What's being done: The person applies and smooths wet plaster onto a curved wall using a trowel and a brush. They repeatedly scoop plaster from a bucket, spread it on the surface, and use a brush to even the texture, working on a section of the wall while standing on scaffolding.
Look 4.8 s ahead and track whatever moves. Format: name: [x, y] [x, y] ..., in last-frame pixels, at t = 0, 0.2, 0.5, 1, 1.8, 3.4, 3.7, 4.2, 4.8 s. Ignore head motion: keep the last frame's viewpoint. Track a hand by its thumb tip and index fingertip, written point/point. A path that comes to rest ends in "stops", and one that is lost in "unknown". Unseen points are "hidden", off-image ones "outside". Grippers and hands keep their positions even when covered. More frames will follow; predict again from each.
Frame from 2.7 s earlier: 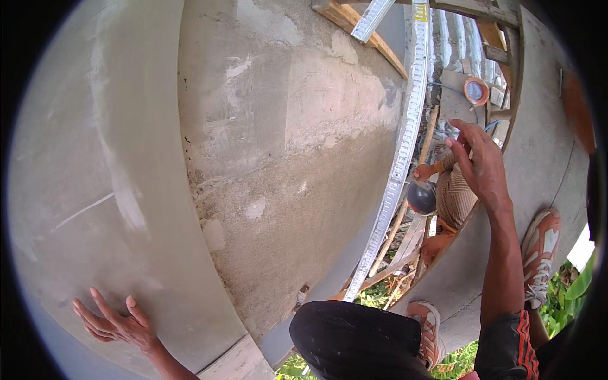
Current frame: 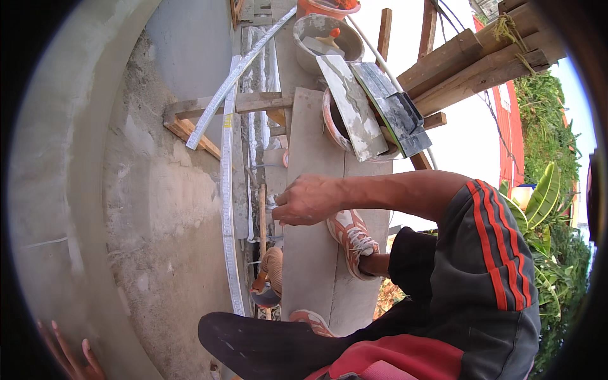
green plastering float with grey back: [390, 107] [390, 108] [390, 114] [419, 121] [392, 154] [162, 259] [148, 280] [122, 263] [128, 272]
right hand: [285, 217]/[290, 208] [372, 113]/[374, 101] [402, 106]/[403, 94] [433, 115]/[418, 115] [405, 139]/[399, 151] [165, 255]/[161, 271] [150, 276]/[154, 298] [124, 262]/[126, 281] [130, 269]/[136, 289]

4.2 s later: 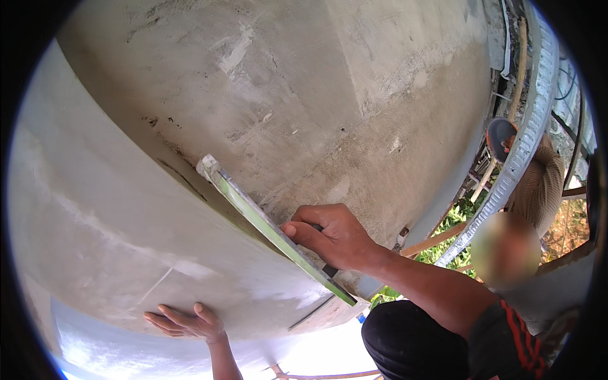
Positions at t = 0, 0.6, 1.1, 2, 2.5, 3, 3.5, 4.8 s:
green plastering float with grey back: [276, 234] [288, 244] [303, 249] [290, 252] [305, 251] [293, 186] [279, 197] [304, 239]
right hand: [280, 230]/[291, 240] [293, 240]/[308, 245] [299, 243]/[325, 247] [292, 247]/[310, 250] [306, 244]/[330, 245] [319, 210]/[303, 178] [306, 212]/[270, 189] [300, 227]/[292, 220]

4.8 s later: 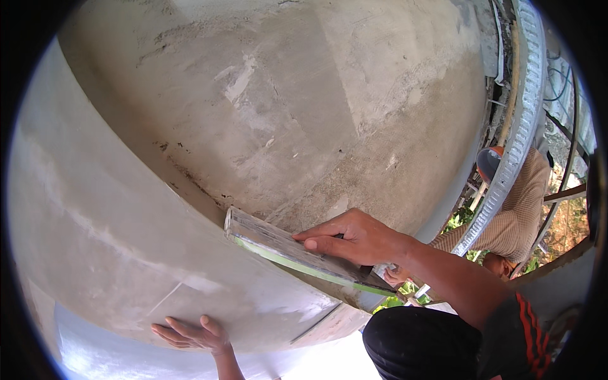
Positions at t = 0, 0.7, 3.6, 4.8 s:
left hand: [201, 318]/[164, 319] [197, 316]/[161, 315] [201, 298]/[172, 301] [176, 309]/[133, 302]
right hand: [302, 244]/[294, 237] [310, 230]/[301, 231] unknown

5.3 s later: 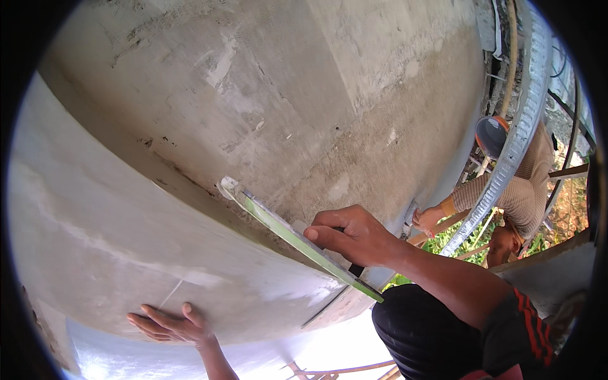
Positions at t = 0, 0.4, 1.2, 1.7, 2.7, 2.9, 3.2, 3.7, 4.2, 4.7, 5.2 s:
green plastering float with grey back: [299, 240] [255, 230] [253, 212] [247, 223] [316, 251] [347, 252] [304, 253] [316, 259] [338, 235] [312, 225] [324, 234]
right hand: [301, 232]/[311, 245] [257, 221]/[276, 233] [242, 202]/[276, 211] [247, 212]/[266, 222] [312, 247]/[331, 246] [345, 244]/[355, 249] [307, 249]/[317, 255] [320, 258]/[333, 259] [350, 253]/[358, 234] [331, 239]/[306, 220] [341, 248]/[315, 237]

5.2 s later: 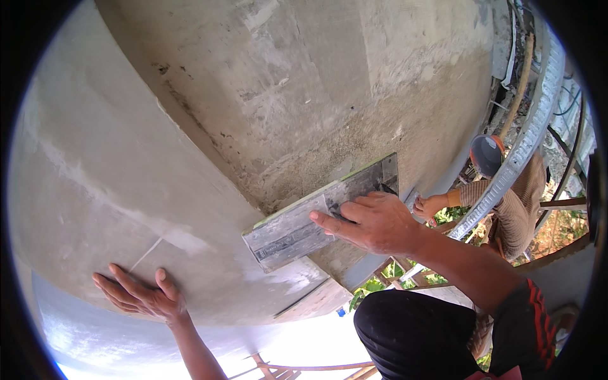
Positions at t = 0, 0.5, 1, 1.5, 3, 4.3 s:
green plastering float with grey back: [323, 213] [336, 240] [288, 229] [329, 238] [370, 140] [327, 116]
left hand: [158, 271]/[108, 264] [155, 272]/[108, 264] [154, 275]/[105, 266] [152, 273]/[104, 264] [164, 269]/[116, 264] outside
right hand: [337, 231]/[314, 214] [348, 254]/[339, 228] [305, 215]/[317, 225] [337, 228]/[339, 242] [386, 117]/[379, 143] [325, 115]/[321, 64]

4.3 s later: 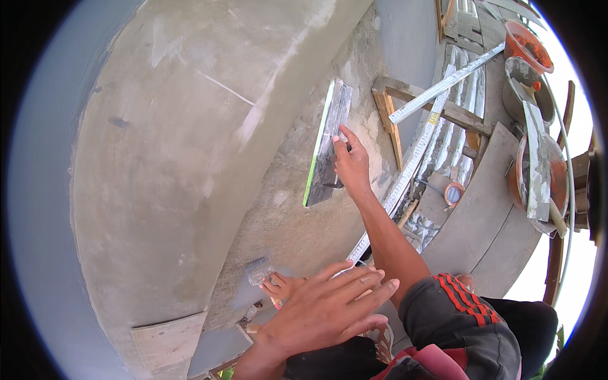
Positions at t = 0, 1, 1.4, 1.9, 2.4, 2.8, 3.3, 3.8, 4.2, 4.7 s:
green plastering float with grey back: [328, 144] [325, 157] [292, 215] [338, 139] [313, 149] [301, 218] [334, 128] [297, 234] [377, 200] [578, 173]
left hand: [381, 320]/[391, 280] [355, 339]/[363, 308] [359, 344]/[367, 311] [362, 346]/[373, 312] [359, 347]/[367, 312] [358, 350]/[364, 318] [367, 358]/[371, 327] [359, 364]/[367, 334] outside/[387, 367] outside/[393, 371]
right hand: [335, 140]/[339, 127] [329, 157]/[336, 144] [296, 212]/[301, 195] [351, 122]/[335, 124] [323, 134]/[307, 136] [307, 200]/[298, 203] [343, 121]/[344, 114] [304, 235]/[307, 223] [377, 203]/[385, 183] [577, 153]/[577, 156]

